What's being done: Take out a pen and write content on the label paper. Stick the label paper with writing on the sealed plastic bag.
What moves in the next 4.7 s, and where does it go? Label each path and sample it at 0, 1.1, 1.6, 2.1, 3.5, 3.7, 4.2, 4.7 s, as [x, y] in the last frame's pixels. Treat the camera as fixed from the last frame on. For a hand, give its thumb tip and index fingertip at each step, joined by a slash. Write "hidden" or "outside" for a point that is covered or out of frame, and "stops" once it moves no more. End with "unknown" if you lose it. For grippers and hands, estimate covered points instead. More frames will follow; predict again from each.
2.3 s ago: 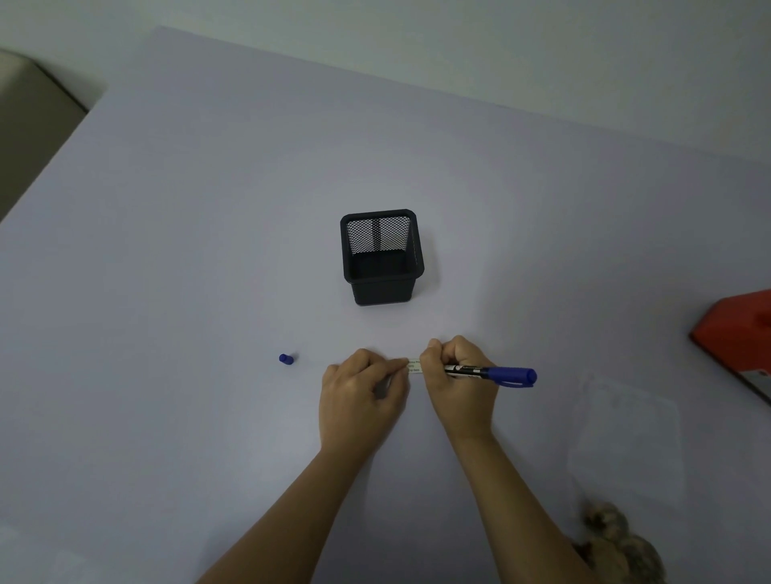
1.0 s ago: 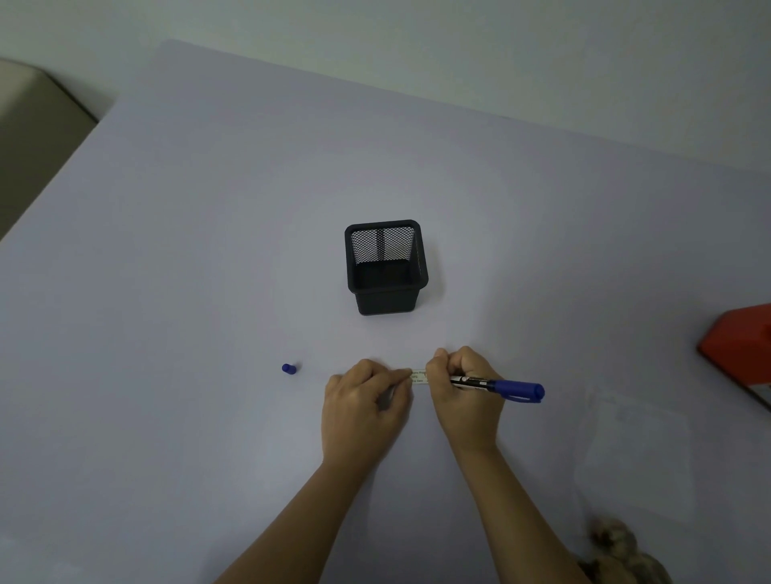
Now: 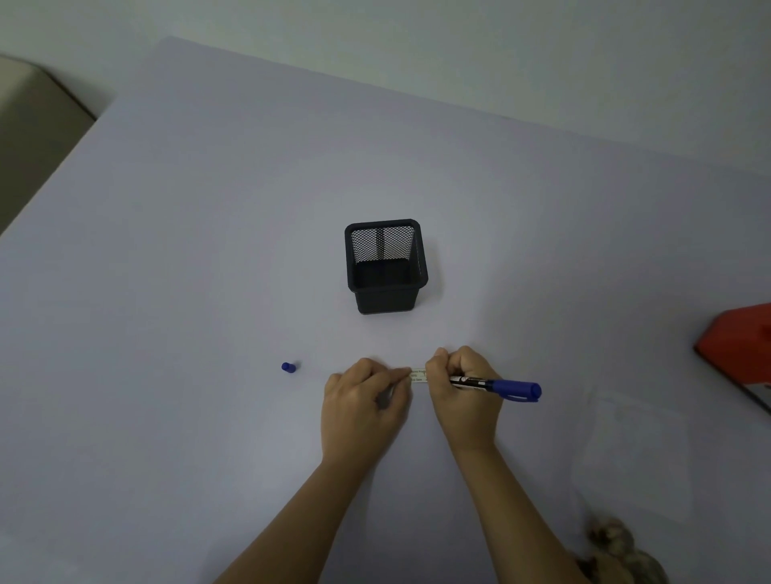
blue marker pen: [487, 385] [564, 396] [516, 378] [481, 376] [397, 258] stops
small blue pen cap: [288, 367] [288, 367] [330, 370] [392, 374] hidden hidden hidden hidden
left hand: [407, 376]/[407, 373] [377, 365]/[377, 345] [309, 370]/[318, 360] [381, 368]/[395, 363] [350, 249]/[337, 212] [290, 267]/[289, 244] [410, 384]/[404, 362] [400, 373]/[401, 363]
right hand: [439, 350]/[447, 378] [558, 350]/[516, 377] [502, 357]/[492, 362] [463, 364]/[459, 365] [409, 237]/[421, 202] [462, 272]/[476, 238] [432, 381]/[436, 363] [424, 385]/[424, 380]

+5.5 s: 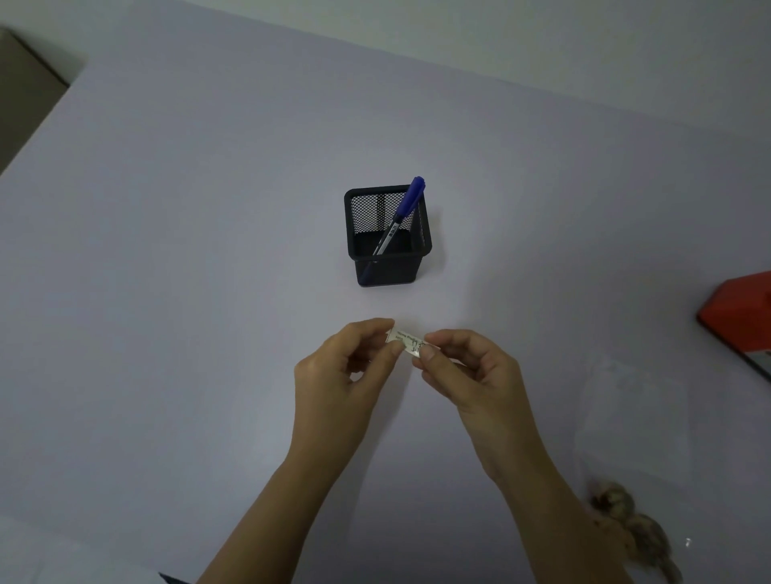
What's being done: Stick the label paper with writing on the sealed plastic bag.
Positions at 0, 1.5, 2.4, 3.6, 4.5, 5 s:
small printed label sticker: [410, 342] [406, 352] [423, 357] [343, 341] [675, 439] [661, 432]
white label backing strip: hidden hidden [413, 336] [407, 344] [407, 358] [407, 358]
left hand: [396, 344]/[394, 320] [390, 358]/[381, 332] [399, 355]/[399, 344] [316, 342]/[320, 340] [638, 428]/[641, 432] [632, 418]/[637, 425]
right hand: [422, 349]/[421, 341] [418, 362]/[416, 350] [456, 358]/[439, 340] [430, 340]/[428, 340] [666, 456]/[678, 414] [673, 463]/[671, 422]

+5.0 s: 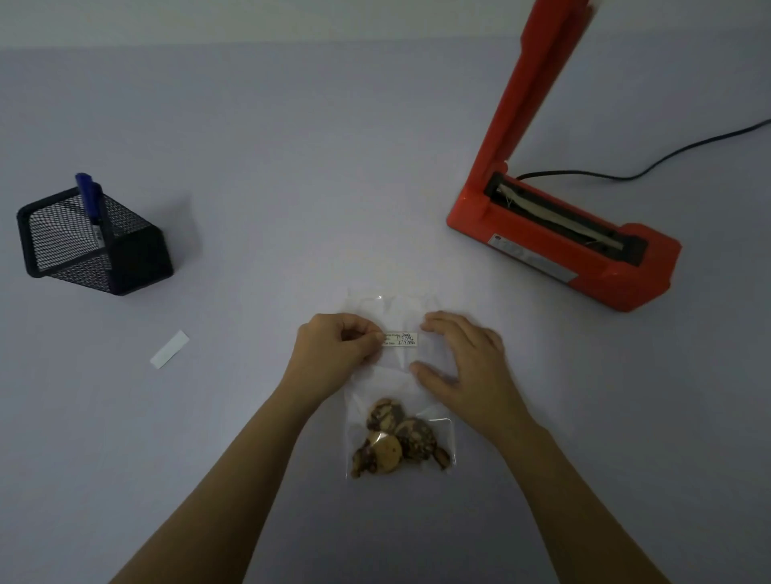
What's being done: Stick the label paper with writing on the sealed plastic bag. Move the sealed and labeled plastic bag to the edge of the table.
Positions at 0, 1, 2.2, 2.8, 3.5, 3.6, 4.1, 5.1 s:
left hand: [381, 335]/[383, 340] [379, 338]/[381, 342] [399, 360]/[416, 336] [375, 352]/[388, 328] [371, 359]/[384, 339] [366, 351]/[379, 332] [378, 365]/[373, 327] [371, 422]/[328, 387]
right hand: [417, 363]/[419, 327] [416, 360]/[415, 342] [417, 361]/[415, 345] [414, 361]/[415, 344] [414, 361]/[413, 344] [415, 359]/[413, 342] [424, 361]/[428, 317] [399, 448]/[455, 394]

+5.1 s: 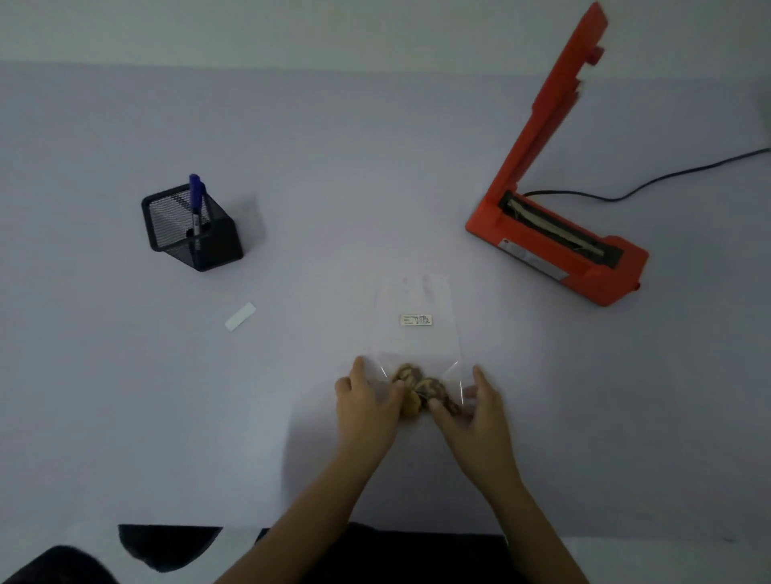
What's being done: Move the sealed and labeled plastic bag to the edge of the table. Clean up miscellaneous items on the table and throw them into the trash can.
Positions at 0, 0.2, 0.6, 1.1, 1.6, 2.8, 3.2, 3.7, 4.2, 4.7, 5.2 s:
blue marker pen: [196, 217] [196, 217] [196, 217] [196, 217] [196, 217] [302, 31] [298, 44] stops
small printed label sticker: [416, 320] [400, 295] [355, 133] [367, 106] stops
white label backing strip: [240, 317] [240, 317] [240, 317] [240, 317] [240, 317] [240, 317] [240, 317] [240, 317] [247, 311] [159, 333] outside
clear plastic bag of dried mushrooms: [418, 359] [402, 333] [352, 169] [366, 131] [365, 140] stops
black mesh pen holder: [194, 229] [194, 229] [194, 229] [194, 229] [194, 229] [299, 59] stops
left hand: [404, 379]/[368, 353] [395, 352]/[357, 320] [334, 181]/[298, 143] [346, 136]/[325, 119] [328, 116]/[295, 84] [319, 42]/[270, 22] [294, 58]/[232, 30] [217, 319]/[212, 306] [233, 315]/[233, 318] [158, 336]/[152, 338] outside
right hand: [425, 399]/[469, 363] [407, 363]/[450, 326] [349, 188]/[403, 146] [359, 141]/[402, 128] [362, 155]/[405, 135] [340, 222]/[367, 195] [339, 217]/[364, 200] [262, 345]/[297, 319] [254, 356]/[291, 311] [217, 370]/[249, 317] outside/[17, 480]

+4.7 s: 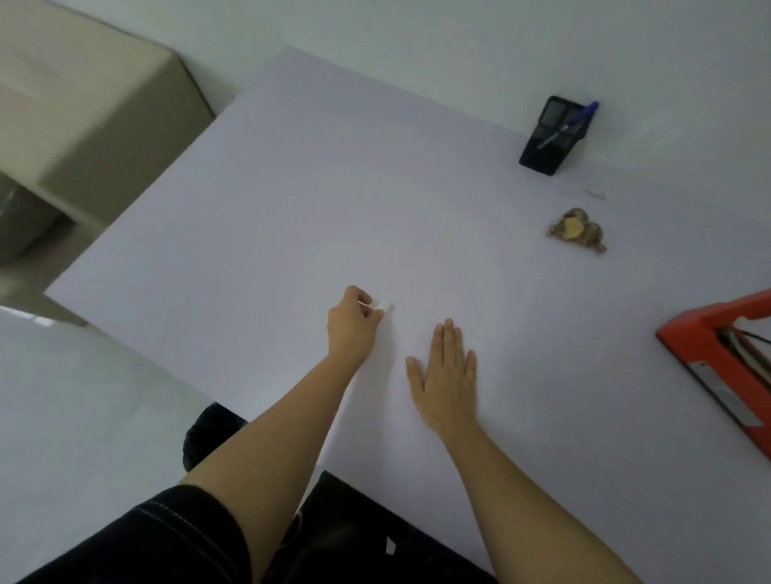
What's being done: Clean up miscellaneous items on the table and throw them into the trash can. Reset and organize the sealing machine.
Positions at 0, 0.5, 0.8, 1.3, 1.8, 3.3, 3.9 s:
white label backing strip: [375, 306] [168, 395] [123, 447] [221, 447] hidden hidden hidden
left hand: [376, 308]/[369, 307] [157, 401]/[163, 398] [108, 459]/[114, 450] [214, 447]/[215, 451] [219, 446]/[221, 460] [592, 417]/[587, 357] [763, 361]/[727, 300]
right hand: [412, 357]/[445, 326] [216, 409]/[240, 368] [149, 456]/[165, 423] [260, 427]/[275, 408] [279, 431]/[286, 419] [665, 480]/[718, 464] outside

